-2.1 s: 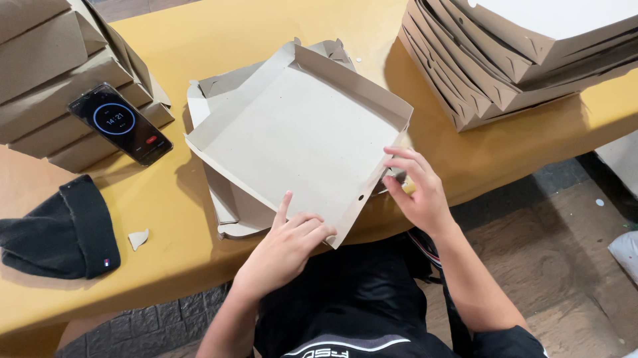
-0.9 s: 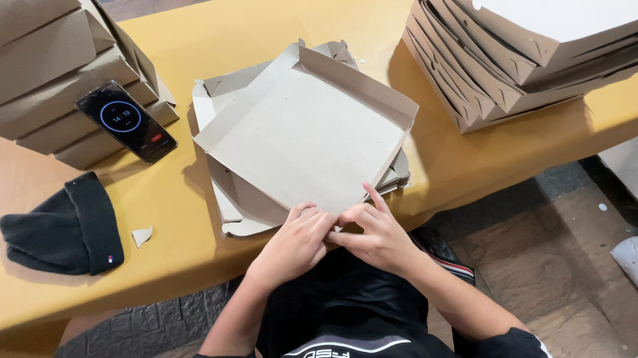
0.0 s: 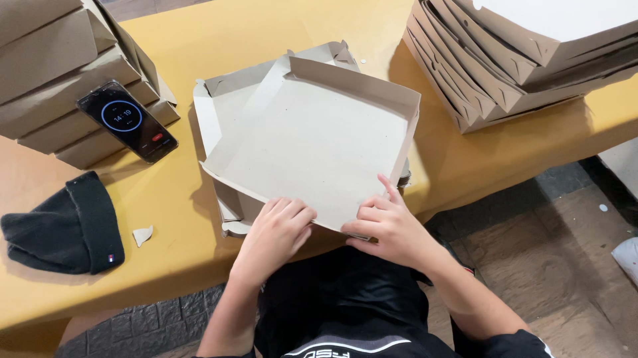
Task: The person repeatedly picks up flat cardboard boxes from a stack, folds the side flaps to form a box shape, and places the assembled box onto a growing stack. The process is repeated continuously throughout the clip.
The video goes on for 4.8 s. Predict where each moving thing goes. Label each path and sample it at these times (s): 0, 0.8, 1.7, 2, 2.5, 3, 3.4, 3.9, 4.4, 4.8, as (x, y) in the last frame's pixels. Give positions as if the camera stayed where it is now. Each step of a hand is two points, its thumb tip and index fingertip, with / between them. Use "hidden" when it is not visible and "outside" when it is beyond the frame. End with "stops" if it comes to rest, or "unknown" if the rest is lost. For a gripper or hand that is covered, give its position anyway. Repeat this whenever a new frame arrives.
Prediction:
cardboard box tray with white inside: (314, 144) (353, 146) (319, 151) (317, 149) (314, 146) (315, 147) (325, 154) (346, 151) (350, 150) (352, 145)
left hand: (310, 227)/(308, 222) (301, 235)/(305, 240) (345, 246)/(342, 241) (341, 243)/(333, 238) (326, 232)/(318, 229) (340, 238)/(329, 234) (310, 227)/(307, 227) (269, 231)/(276, 228) (319, 247)/(333, 244) (325, 247)/(339, 219)
right hand: (343, 237)/(346, 230) (455, 182)/(452, 179) (372, 214)/(361, 204) (357, 234)/(348, 236) (352, 240)/(341, 243) (352, 244)/(344, 244) (361, 248)/(350, 233) (421, 213)/(417, 211) (378, 219)/(373, 217) (343, 252)/(335, 254)

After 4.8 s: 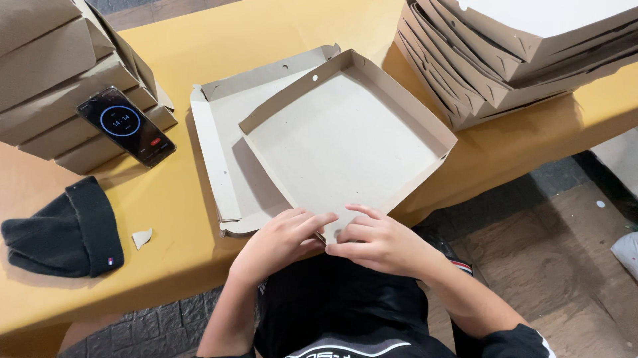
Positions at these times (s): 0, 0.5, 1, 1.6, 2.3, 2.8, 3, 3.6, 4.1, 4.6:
cardboard box tray with white inside: (346, 144) (347, 143) (348, 137) (348, 136) (354, 131) (351, 134) (342, 130) (397, 58) outside (522, 1)
left hand: (321, 245)/(335, 217) (330, 250)/(330, 234) (333, 247)/(328, 238) (337, 234)/(332, 230) (344, 237)/(347, 201) (333, 229)/(328, 229) (326, 223)/(323, 223) (368, 169)/(356, 165) (497, 53)/(482, 47) (545, 24)/(516, 35)
right hand: (339, 249)/(331, 251) (339, 247)/(333, 248) (338, 233)/(328, 234) (337, 231)/(334, 233) (339, 221)/(338, 221) (337, 226)/(336, 226) (353, 217)/(351, 217) (397, 203)/(391, 200) (427, 203)/(421, 201) (425, 203)/(419, 201)

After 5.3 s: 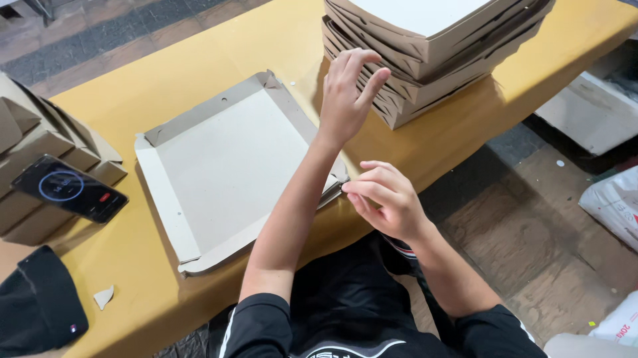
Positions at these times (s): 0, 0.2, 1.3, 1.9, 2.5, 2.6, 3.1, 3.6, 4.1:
cardboard box tray with white inside: (234, 169) (234, 169) (233, 169) (233, 169) (230, 170) (228, 171) (221, 170) (221, 193) (243, 196)
left hand: (384, 72)/(380, 63) (346, 110)/(341, 97) (292, 195)/(296, 183) (292, 200)/(303, 184) (294, 199)/(303, 185) (294, 204)/(299, 186) (237, 238)/(239, 237) (263, 259)/(271, 242) (257, 292)/(271, 297)
right hand: (352, 191)/(348, 190) (350, 180)/(347, 177) (348, 169)/(338, 163) (335, 164)/(338, 160) (325, 168)/(329, 164) (324, 170)/(326, 166) (318, 168)/(316, 167) (330, 167)/(324, 166) (351, 152)/(342, 150)

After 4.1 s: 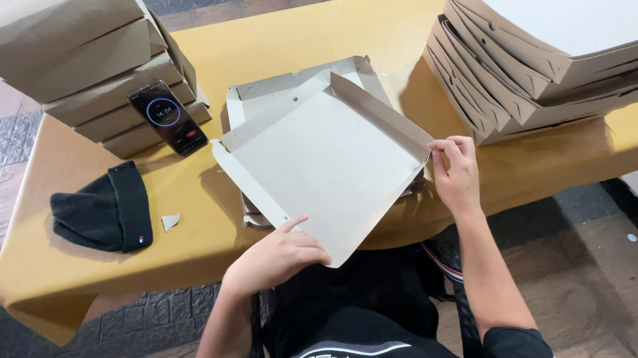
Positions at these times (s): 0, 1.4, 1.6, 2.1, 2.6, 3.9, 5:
cardboard box tray with white inside: (324, 164) (330, 138) (331, 135) (330, 131) (339, 143) (353, 153) (361, 139)
left hand: (315, 257)/(326, 265) (346, 229)/(366, 220) (340, 219)/(362, 216) (348, 214)/(351, 213) (319, 210)/(319, 206) (321, 233)/(329, 239) (360, 245)/(356, 221)
right hand: (437, 152)/(428, 148) (362, 228)/(360, 226) (361, 226)/(363, 221) (356, 221)/(359, 214) (373, 228)/(380, 214) (418, 194)/(410, 185) (354, 229)/(350, 226)

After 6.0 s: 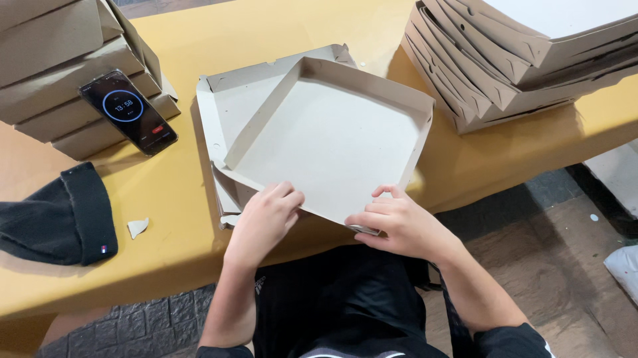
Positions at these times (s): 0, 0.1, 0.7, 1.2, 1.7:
left hand: (295, 212)/(298, 206) (285, 211)/(286, 208) (302, 253)/(310, 250) (321, 236)/(332, 241) (325, 237)/(325, 227)
right hand: (351, 234)/(351, 224) (364, 228)/(367, 225) (421, 187)/(417, 186) (361, 224)/(358, 224) (341, 237)/(331, 238)

